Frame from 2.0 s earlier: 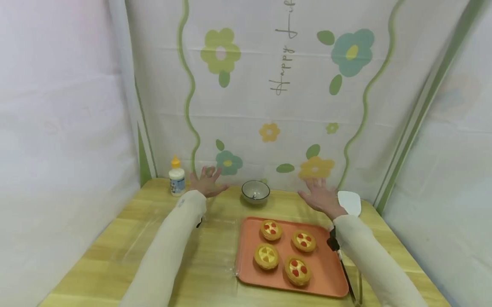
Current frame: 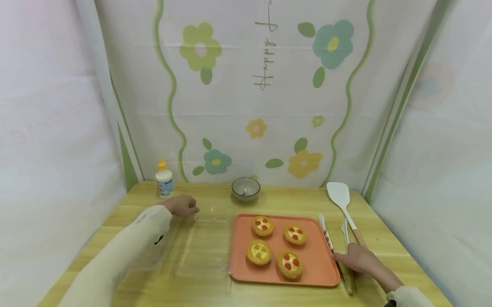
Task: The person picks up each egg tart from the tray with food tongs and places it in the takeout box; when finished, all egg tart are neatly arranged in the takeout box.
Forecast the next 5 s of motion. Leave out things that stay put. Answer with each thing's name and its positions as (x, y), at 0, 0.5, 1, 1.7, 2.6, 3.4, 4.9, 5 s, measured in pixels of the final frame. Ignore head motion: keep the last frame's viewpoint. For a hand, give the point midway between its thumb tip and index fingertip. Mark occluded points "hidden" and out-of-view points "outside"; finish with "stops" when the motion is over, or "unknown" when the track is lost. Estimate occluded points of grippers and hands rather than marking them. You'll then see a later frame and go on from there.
white-tipped food tongs: (338, 250) (348, 224) (326, 241) (320, 246) (308, 234) (235, 243) (215, 250) (214, 249)
egg tart with red topping: (295, 235) (295, 235) (295, 235) (295, 235) (285, 221) (208, 239) (194, 254) (194, 254)
right hand: (342, 260) (352, 238) (341, 253) (333, 262) (323, 250) (250, 251) (232, 258) (231, 258)

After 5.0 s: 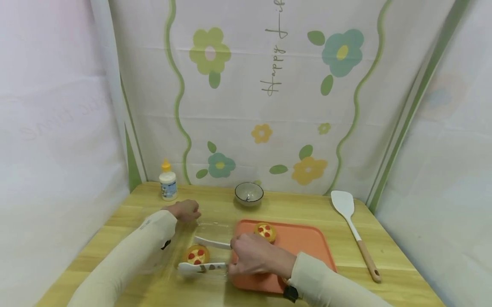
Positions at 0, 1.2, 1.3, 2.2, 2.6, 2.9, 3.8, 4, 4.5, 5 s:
white-tipped food tongs: (220, 257) (290, 241) (290, 241) (288, 232) (282, 226) (271, 226) (237, 236) (233, 236) (227, 236) (224, 236)
egg tart with red topping: (265, 231) (265, 231) (265, 231) (263, 220) (256, 211) (244, 215) (212, 229) (209, 231) (202, 233) (201, 232)
right hand: (234, 264) (302, 255) (302, 255) (300, 248) (293, 239) (282, 237) (247, 245) (242, 245) (236, 244) (235, 245)

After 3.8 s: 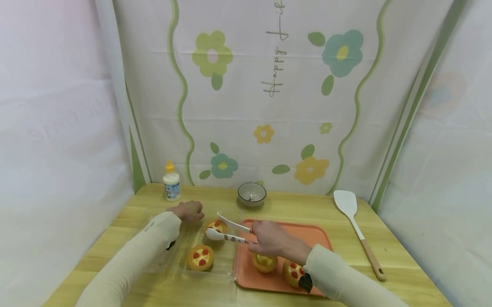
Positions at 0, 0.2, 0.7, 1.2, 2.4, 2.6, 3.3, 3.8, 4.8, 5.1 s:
white-tipped food tongs: (241, 235) (237, 235) (231, 235) (229, 235) (278, 236) (284, 245) (292, 264) (292, 269) (283, 239) (274, 232)
egg tart with red topping: (216, 229) (213, 231) (206, 233) stops
egg tart with yellow topping: (264, 262) (264, 262) (264, 262) (264, 262) (264, 262) (264, 262) (264, 262) (264, 258) (254, 227) (246, 223)
right hand: (251, 243) (247, 243) (240, 242) (240, 243) (288, 247) (296, 257) (306, 278) (306, 284) (297, 255) (286, 246)

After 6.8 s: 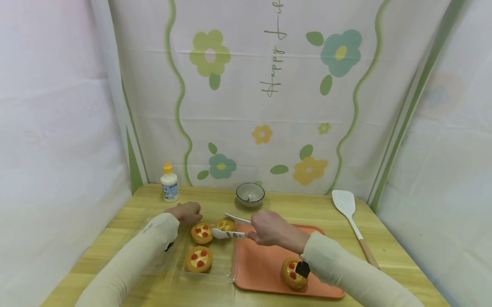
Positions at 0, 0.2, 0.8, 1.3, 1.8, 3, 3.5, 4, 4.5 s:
white-tipped food tongs: (243, 229) (243, 228) (246, 228) (262, 222) (290, 232) (321, 271) (323, 273) (316, 265) (302, 242)
egg tart with red topping: (293, 274) (293, 274) (293, 274) (293, 274) (293, 274) (293, 274) (295, 271) (286, 261) (271, 234)
right hand: (253, 237) (253, 237) (256, 239) (274, 233) (305, 243) (339, 282) (342, 284) (333, 274) (318, 253)

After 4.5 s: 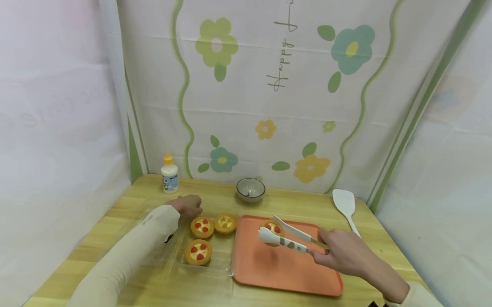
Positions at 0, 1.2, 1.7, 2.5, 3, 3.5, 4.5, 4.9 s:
white-tipped food tongs: (304, 242) (250, 236) (244, 242) (244, 245) (263, 227) (317, 221) (340, 245) (340, 246)
egg tart with red topping: (272, 233) (225, 234) (220, 242) (219, 246) stops
right hand: (320, 254) (264, 243) (257, 249) (257, 252) (276, 239) (323, 237) (344, 257) (336, 251)

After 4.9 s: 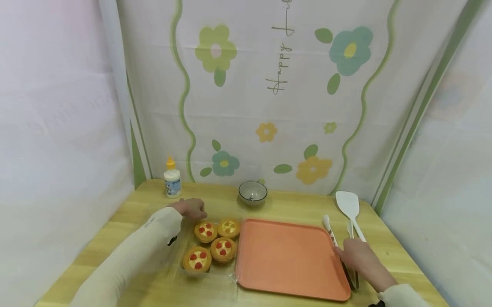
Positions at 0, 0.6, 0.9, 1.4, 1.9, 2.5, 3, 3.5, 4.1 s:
left hand: (201, 217) (152, 196) (145, 214) (141, 212) (145, 182) (214, 210) (219, 221) stops
right hand: (339, 254) (257, 243) (245, 249) (242, 251) (243, 251) (243, 251) (245, 233) (243, 216) (243, 219)

